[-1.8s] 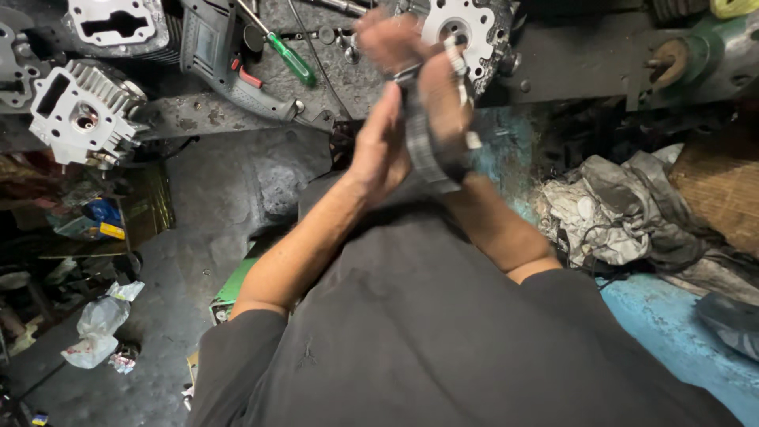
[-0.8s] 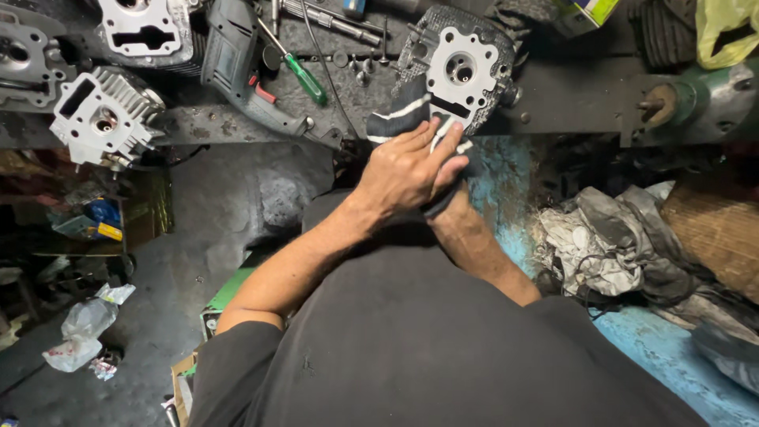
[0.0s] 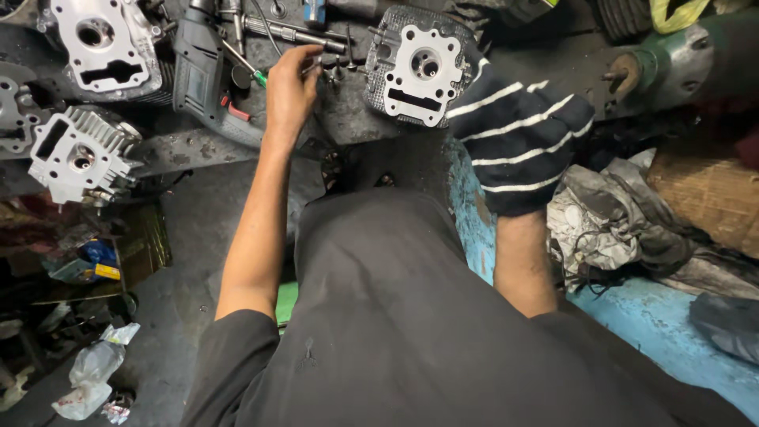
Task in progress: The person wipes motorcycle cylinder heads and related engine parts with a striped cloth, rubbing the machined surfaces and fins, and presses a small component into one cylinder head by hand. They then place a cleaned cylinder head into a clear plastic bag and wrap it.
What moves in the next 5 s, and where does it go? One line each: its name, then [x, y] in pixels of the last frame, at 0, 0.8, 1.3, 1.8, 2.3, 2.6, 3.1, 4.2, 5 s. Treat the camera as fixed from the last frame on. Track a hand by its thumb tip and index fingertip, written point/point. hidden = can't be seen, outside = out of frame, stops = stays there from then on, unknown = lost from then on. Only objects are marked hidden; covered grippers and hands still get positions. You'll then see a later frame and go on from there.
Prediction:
dark cloth with white stripes: [519, 136] [407, 175] [370, 183] [269, 233] [222, 241] [200, 244] [220, 237] [263, 122] [275, 181]
steel engine valve: [318, 64] [394, 181] [364, 234] [144, 290] [50, 278] [92, 294] [75, 279] [103, 36] [93, 36]
left hand: [320, 68]/[318, 46] [401, 197]/[391, 202] [391, 243]/[402, 248] [223, 268]/[217, 276] [177, 274]/[162, 278] [186, 281]/[160, 270] [145, 266]/[133, 248] [117, 27]/[102, 29] [266, 63]/[263, 48]
right hand: [554, 112]/[537, 87] [375, 202]/[377, 174] [360, 237]/[355, 216] [241, 244]/[239, 230] [184, 250]/[186, 244] [188, 274]/[166, 249] [196, 253]/[197, 249] [232, 118]/[232, 111] [246, 172]/[251, 173]

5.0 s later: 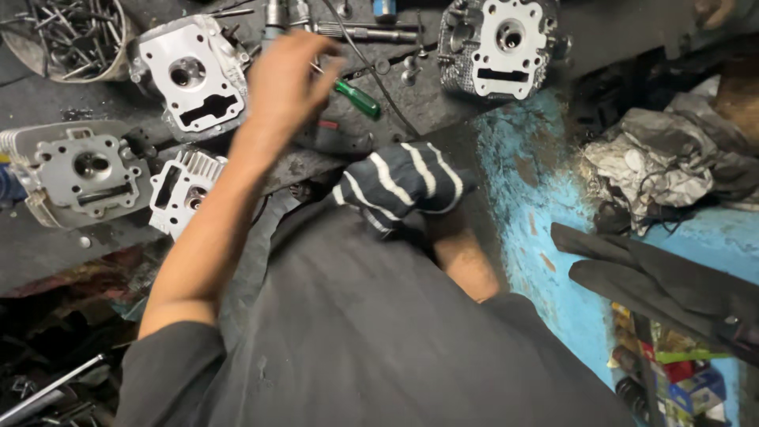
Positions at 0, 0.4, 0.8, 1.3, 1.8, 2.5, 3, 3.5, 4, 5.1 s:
dark cloth with white stripes: [401, 185] [458, 209] [458, 209] [440, 151] [369, 128] [363, 145] [345, 198] [372, 175] [367, 182] [357, 180]
steel engine valve: hidden hidden [415, 54] [390, 107] [358, 128] [333, 152] [294, 195] [129, 67] [164, 66] [192, 71]
left hand: [333, 67]/[328, 52] [410, 38]/[429, 22] [408, 74]/[406, 61] [400, 113]/[394, 102] [370, 163]/[374, 167] [345, 170]/[348, 169] [301, 207]/[306, 177] [141, 76]/[124, 51] [165, 69]/[164, 56] [199, 87]/[188, 80]
right hand: [370, 182]/[377, 182] [444, 189]/[440, 184] [466, 192]/[448, 193] [454, 131]/[438, 153] [326, 164]/[328, 149] [361, 141]/[341, 107] [337, 199]/[327, 187] [369, 174]/[356, 169] [372, 177]/[356, 173] [357, 173]/[345, 170]

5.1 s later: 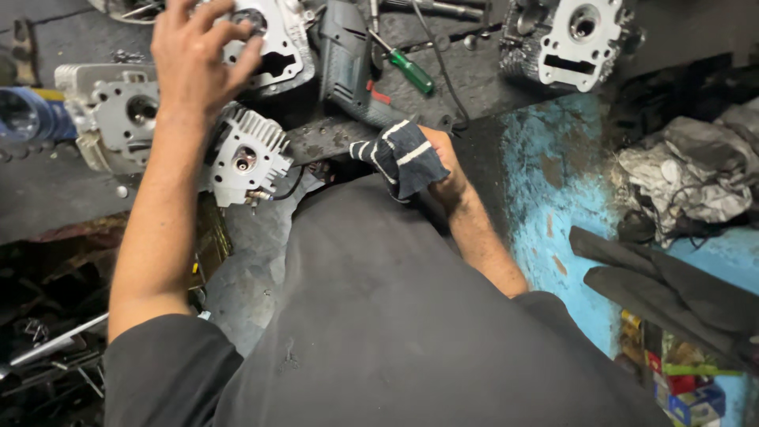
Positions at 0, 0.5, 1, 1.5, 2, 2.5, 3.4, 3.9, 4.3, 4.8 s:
dark cloth with white stripes: [401, 158] [437, 152] [458, 147] [396, 107] [395, 128] [399, 200] [620, 156] [593, 132] [609, 113] [575, 126]
steel engine valve: hidden hidden [434, 8] [416, 130] [405, 155] [374, 184] [527, 13] [522, 17] [526, 23] [539, 27]
left hand: [251, 44]/[241, 34] [398, 3]/outside [441, 17]/[441, 5] [421, 156]/[419, 157] [402, 174]/[404, 172] [361, 208]/[378, 190] [519, 7]/outside [517, 14]/outside [529, 16]/[520, 4] [539, 27]/[528, 20]
right hand: [403, 151]/[388, 146] [441, 133]/[422, 135] [479, 137]/[459, 134] [394, 160]/[398, 142] [400, 156]/[395, 114] [411, 217]/[396, 214] [631, 155]/[616, 150] [605, 138]/[599, 134] [618, 110]/[615, 117] [590, 129]/[582, 134]

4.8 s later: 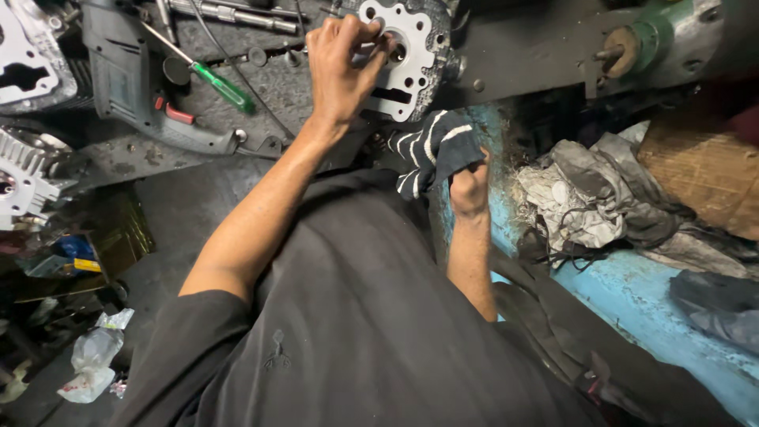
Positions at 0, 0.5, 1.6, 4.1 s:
dark cloth with white stripes: [436, 151] [428, 161] [402, 153] [397, 154]
left hand: [388, 45]/[370, 37] [396, 46]/[384, 29] [411, 44]/[397, 32] outside
right hand: [452, 154]/[442, 160] [445, 166]/[438, 170] [421, 156]/[415, 161] [372, 135]/[373, 103]

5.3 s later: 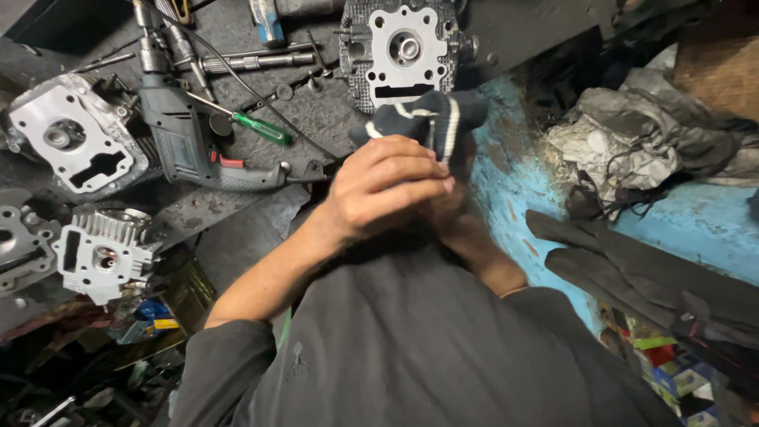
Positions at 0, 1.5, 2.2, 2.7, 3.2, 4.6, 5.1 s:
dark cloth with white stripes: [433, 125] [401, 180] [455, 97] [503, 69] hidden hidden hidden
black finned cylinder head: [403, 55] [403, 55] [403, 55] [403, 55] [403, 55] [384, 82] [382, 95]
steel engine valve: [409, 50] [409, 50] [409, 50] [409, 50] [409, 50] [395, 76] [398, 85]
steel engine valve: [432, 140] [384, 175] [447, 158] [437, 107] [403, 135] [447, 76] [430, 52]
left hand: [434, 191]/[441, 175] [366, 187]/[385, 165] [411, 167]/[404, 140] [414, 129]/[401, 113] [380, 155]/[368, 136] [365, 131]/[348, 127] [369, 132]/[324, 121]
right hand: [406, 173]/[423, 130] [399, 201]/[387, 176] [467, 137]/[451, 98] [524, 77]/[525, 49] [429, 47]/[411, 0] [450, 87]/[445, 62] [443, 42]/[456, 31]

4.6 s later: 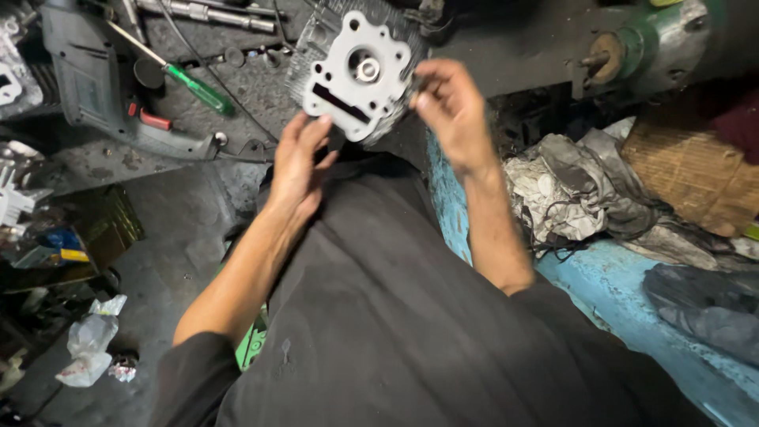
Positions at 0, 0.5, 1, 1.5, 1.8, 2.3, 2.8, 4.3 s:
black finned cylinder head: [356, 74] [350, 89] [343, 90] [342, 90] [346, 84] [381, 41] [390, 52] [388, 49]
steel engine valve: [369, 71] [366, 83] [363, 89] [362, 90] hidden hidden hidden hidden
steel engine valve: [417, 90] [402, 63] [377, 62] [373, 79] hidden hidden hidden hidden
steel engine valve: [266, 56] [266, 56] [266, 56] [266, 56] [266, 56] [266, 56] [266, 56] [271, 39]
left hand: [322, 120]/[310, 108] [325, 125]/[281, 97] [321, 127]/[281, 104] [320, 125]/[281, 102] [325, 120]/[282, 96] [410, 96]/[403, 35] [402, 109]/[408, 70] [271, 23]/[260, 16]
right hand: [418, 103]/[419, 75] [417, 57]/[432, 51] [383, 63]/[400, 67] [384, 92]/[389, 90] [368, 105]/[360, 74] [439, 37]/[440, 15] outside [383, 209]/[376, 187]

